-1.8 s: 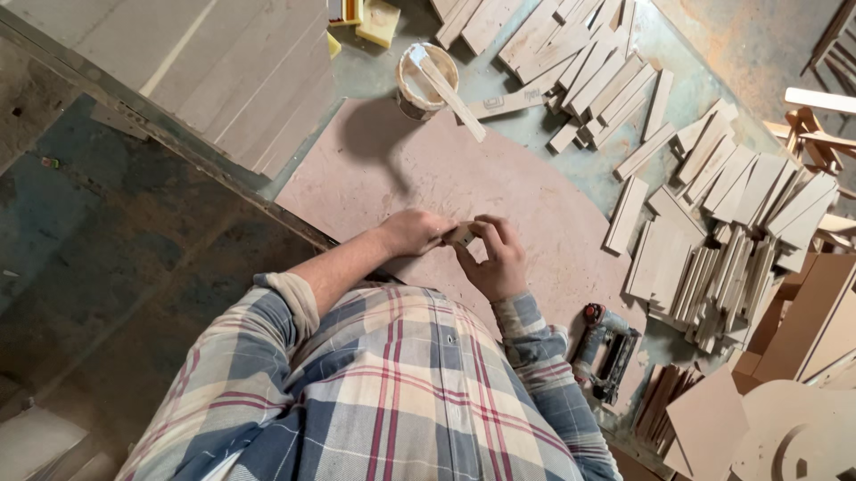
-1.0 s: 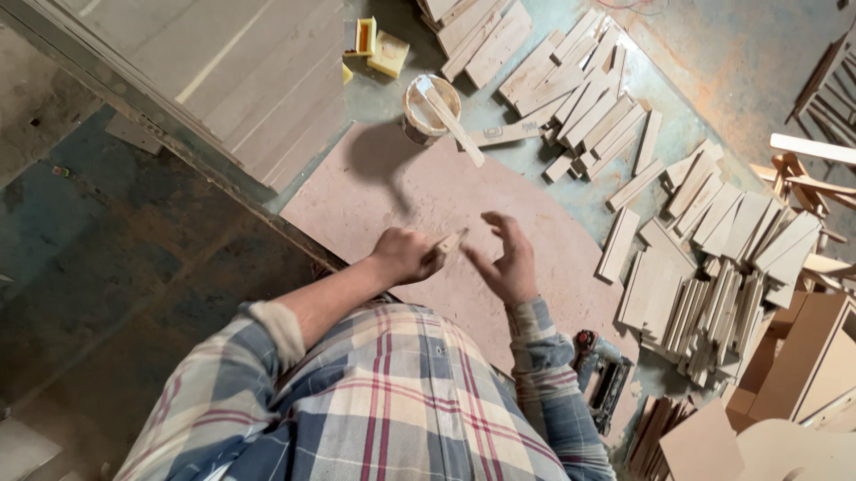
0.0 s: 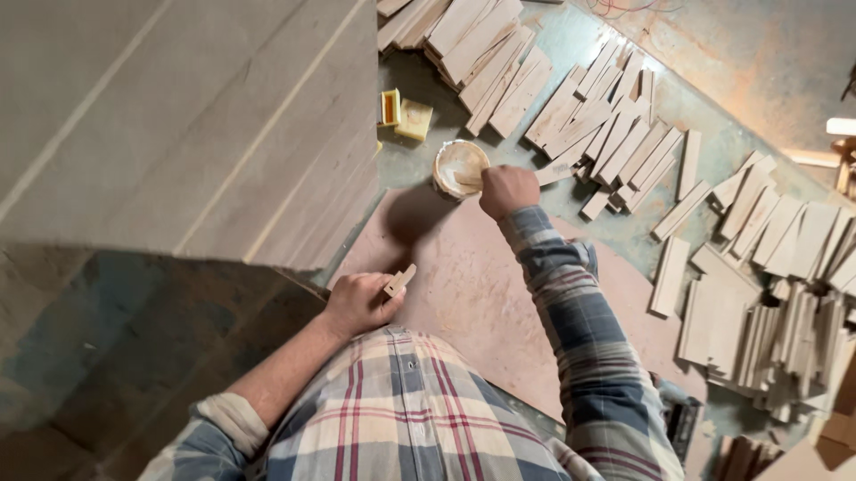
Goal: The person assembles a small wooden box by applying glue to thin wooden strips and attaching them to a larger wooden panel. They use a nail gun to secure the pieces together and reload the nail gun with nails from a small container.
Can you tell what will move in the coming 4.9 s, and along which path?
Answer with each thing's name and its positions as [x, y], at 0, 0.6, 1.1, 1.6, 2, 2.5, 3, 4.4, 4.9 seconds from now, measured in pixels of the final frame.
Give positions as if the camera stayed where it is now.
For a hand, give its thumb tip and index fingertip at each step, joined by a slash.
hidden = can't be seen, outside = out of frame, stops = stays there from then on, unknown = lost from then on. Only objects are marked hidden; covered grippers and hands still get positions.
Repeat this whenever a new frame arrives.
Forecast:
wooden glue spreader stick: [479, 182] [473, 166] [518, 285] [520, 302] [523, 299] [504, 316] [538, 297] [524, 302] [517, 315]
wide grooved wooden strip: [401, 281] [418, 277] [458, 262] [478, 272] [477, 271] [476, 272] [479, 280] [470, 271] [471, 270]
narrow grooved wooden strip: [395, 286] [411, 282] [452, 266] [472, 277] [471, 276] [470, 276] [472, 286] [463, 276] [464, 275]
left hand: [402, 290]/[395, 284] [417, 289]/[412, 280] [450, 281]/[436, 273] [467, 284]/[451, 281] [465, 284]/[451, 280] [467, 290]/[451, 283] [469, 289]/[450, 285] [465, 288]/[447, 284] [463, 284]/[447, 281]
right hand: [492, 184]/[489, 184] [489, 169]/[485, 171] [531, 301]/[523, 287] [531, 323]/[529, 305] [535, 325]/[532, 309] [530, 335]/[519, 320] [546, 316]/[543, 301] [537, 327]/[531, 311] [533, 337]/[524, 325]

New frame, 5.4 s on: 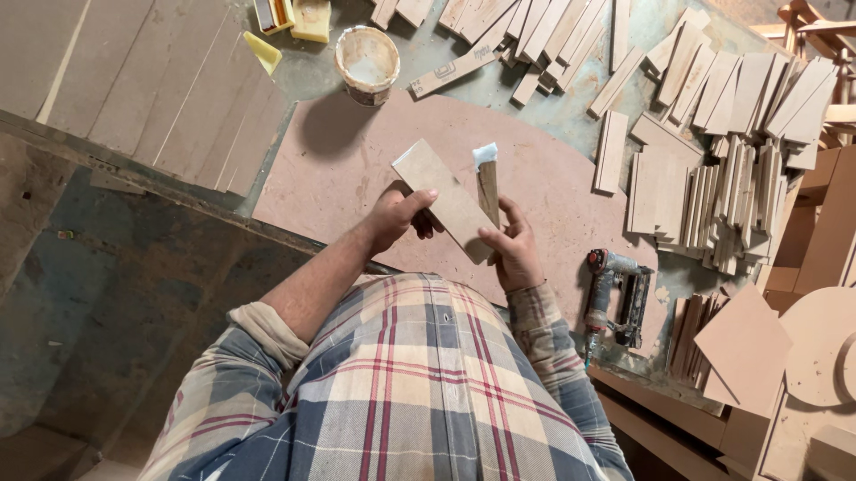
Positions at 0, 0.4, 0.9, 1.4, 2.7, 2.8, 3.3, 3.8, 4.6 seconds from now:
wooden glue spreader stick: [488, 190] [500, 178] [494, 213] [488, 213] [497, 195] [480, 194] [365, 65] [306, 54] [306, 54]
wide grooved wooden strip: [445, 199] [450, 196] [435, 181] [434, 179] [423, 181] [409, 183] [344, 209] [375, 185] [380, 191]
narrow grooved wooden strip: [423, 200] [427, 197] [433, 192] [432, 191] [418, 192] [403, 191] [332, 214] [366, 189] [372, 195]
left hand: [431, 194]/[439, 215] [443, 238]/[448, 228] [413, 187]/[421, 180] [410, 189]/[420, 178] [403, 196]/[406, 182] [397, 196]/[394, 182] [332, 217]/[329, 199] [363, 202]/[361, 183] [371, 201]/[368, 185]
right hand: [483, 230]/[494, 196] [481, 222]/[495, 190] [514, 234]/[506, 212] [503, 240]/[496, 223] [516, 215]/[504, 203] [501, 209]/[487, 199] [398, 83]/[408, 72] [378, 212]/[399, 157] [392, 222]/[418, 168]

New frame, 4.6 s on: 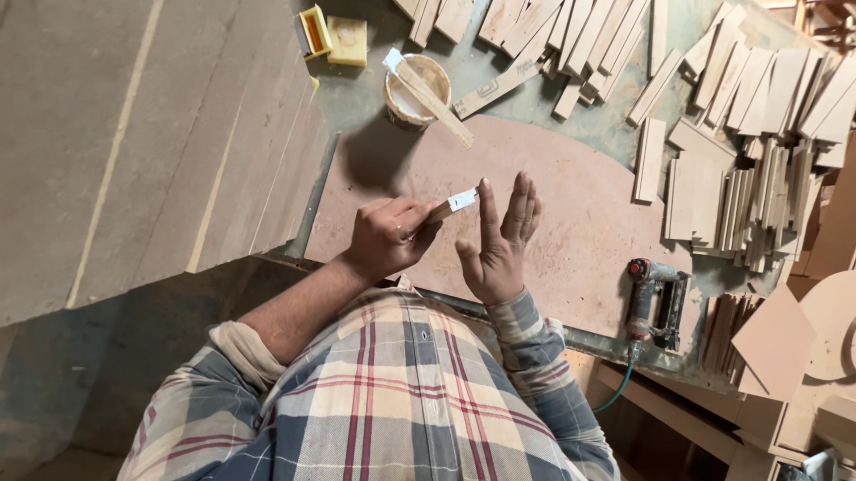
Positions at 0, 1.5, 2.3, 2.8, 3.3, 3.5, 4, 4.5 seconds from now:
wide grooved wooden strip: [448, 208] [445, 212] [467, 205] [472, 202] [461, 149] [474, 154] [480, 155] [482, 158]
narrow grooved wooden strip: [440, 212] [445, 225] [464, 217] [470, 218] [447, 166] [460, 170] [467, 173] [469, 177]
left hand: [439, 218]/[436, 203] [425, 222]/[435, 209] [452, 219]/[455, 204] [454, 220]/[461, 202] [434, 149]/[437, 150] [441, 151]/[445, 156] [444, 155]/[455, 156] [449, 155]/[455, 161]
right hand: [462, 240]/[486, 184] [475, 293]/[455, 246] [462, 249]/[502, 199] [458, 262]/[490, 206] [503, 247]/[548, 198] [487, 259]/[543, 209] [469, 280]/[503, 232] [492, 248]/[538, 197]

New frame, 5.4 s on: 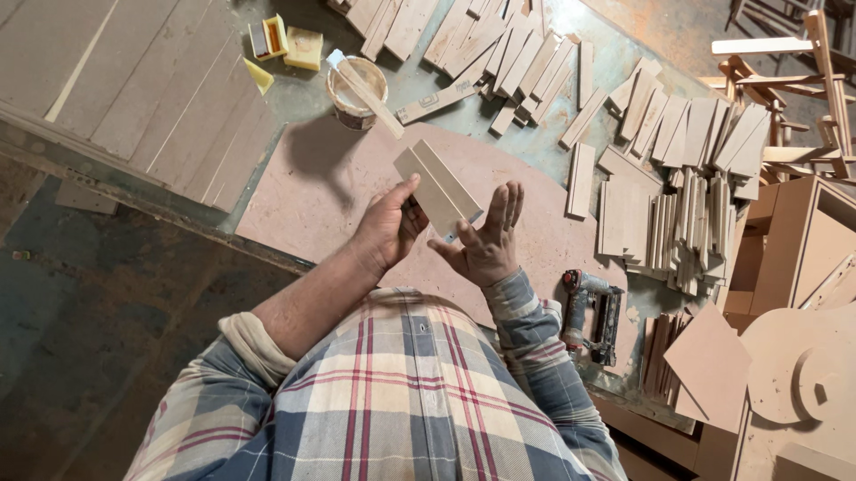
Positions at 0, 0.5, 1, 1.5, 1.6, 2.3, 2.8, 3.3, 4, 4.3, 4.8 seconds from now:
wide grooved wooden strip: [445, 184] [456, 191] [432, 177] [426, 181] [427, 187] [445, 242] [418, 242] [453, 237] [470, 250] [468, 273] [468, 273]
narrow grooved wooden strip: [431, 194] [440, 200] [417, 188] [411, 192] [408, 198] [316, 220] [331, 227] stops
thin square fiberboard panel: [708, 359] [708, 359] [708, 359] [708, 359] [708, 359] [708, 359] [708, 359] [708, 359] [714, 363] [610, 309] [480, 264]
left hand: [411, 175]/[420, 180] [422, 181]/[436, 186] [396, 173]/[406, 177] [390, 180]/[401, 184] [394, 184]/[406, 184] [329, 215]/[298, 183] [442, 256]/[440, 226] [454, 266]/[454, 228] [459, 290]/[465, 250] [505, 323]/[502, 263] [430, 277]/[429, 285]
right hand: [430, 245]/[463, 220] [455, 251]/[483, 235] [422, 268]/[436, 246] [448, 229]/[448, 197] [468, 213]/[442, 200] [524, 267]/[539, 258] outside outside [686, 381]/[703, 371] [654, 346]/[687, 332] [533, 303]/[539, 308]

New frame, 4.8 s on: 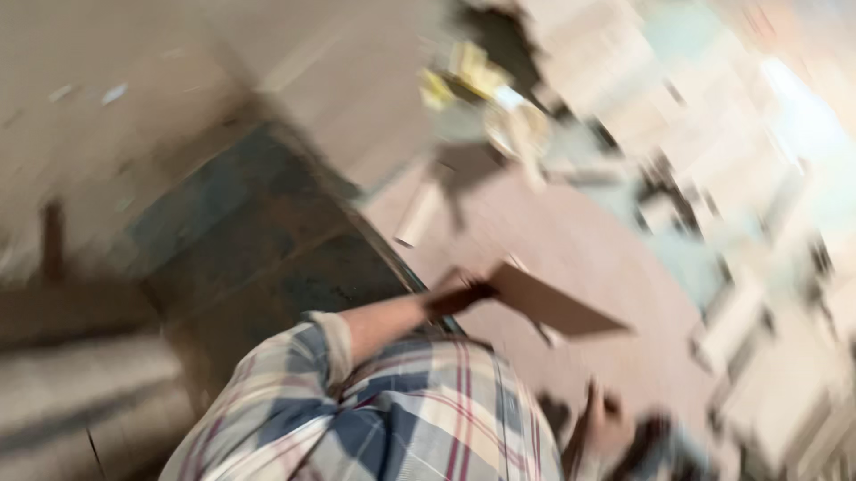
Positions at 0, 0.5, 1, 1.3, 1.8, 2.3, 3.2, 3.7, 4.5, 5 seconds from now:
wide grooved wooden strip: [535, 315] [535, 315] [550, 288] [549, 302] [542, 309] [538, 312] [544, 323] [516, 311] [523, 304] [524, 306]
narrow grooved wooden strip: [420, 211] [420, 211] [420, 211] [420, 211] [420, 211] [420, 211] [420, 211] [429, 253] [473, 265] [481, 252]
thin square fiberboard panel: [555, 302] [562, 349] [547, 312] [557, 312] [567, 308] [573, 302] [570, 323] [555, 306] stops
left hand: [499, 288]/[496, 295] [502, 304]/[514, 303] [504, 273]/[510, 260] [509, 278]/[515, 269] [508, 280]/[511, 274] [504, 278]/[509, 276] [463, 247]/[457, 203] [429, 263]/[426, 256] [474, 262]/[475, 257] [480, 258]/[481, 254]
right hand: [592, 372]/[597, 381] [560, 367]/[571, 355] [573, 336]/[577, 317] [571, 344]/[575, 325] [570, 345]/[572, 329] [572, 345]/[574, 333] [585, 375]/[600, 366] [520, 368]/[530, 340] [506, 360]/[525, 329] [506, 363]/[528, 325]

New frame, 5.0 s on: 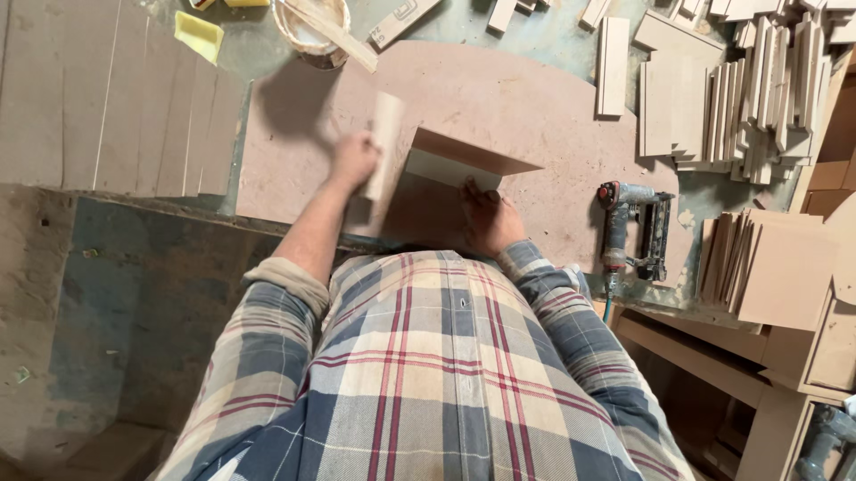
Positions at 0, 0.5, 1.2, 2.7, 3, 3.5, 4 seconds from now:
wide grooved wooden strip: [452, 171] [450, 164] [462, 188] stops
narrow grooved wooden strip: [380, 150] [384, 131] [628, 205] [504, 175] [491, 177] [486, 177] [494, 175]
thin square fiberboard panel: [472, 152] [472, 152] [485, 158] [438, 165] [435, 169] [433, 168] [443, 180]
left hand: [384, 156]/[383, 152] [394, 159]/[392, 156] [436, 151]/[448, 139] [418, 176]/[418, 156] [424, 170]/[430, 163] stops
right hand: [468, 229]/[465, 184] [434, 222]/[444, 173] [594, 233]/[620, 183] [498, 187]/[468, 156] [493, 193]/[451, 166] [491, 193]/[450, 167] [475, 202]/[457, 180]

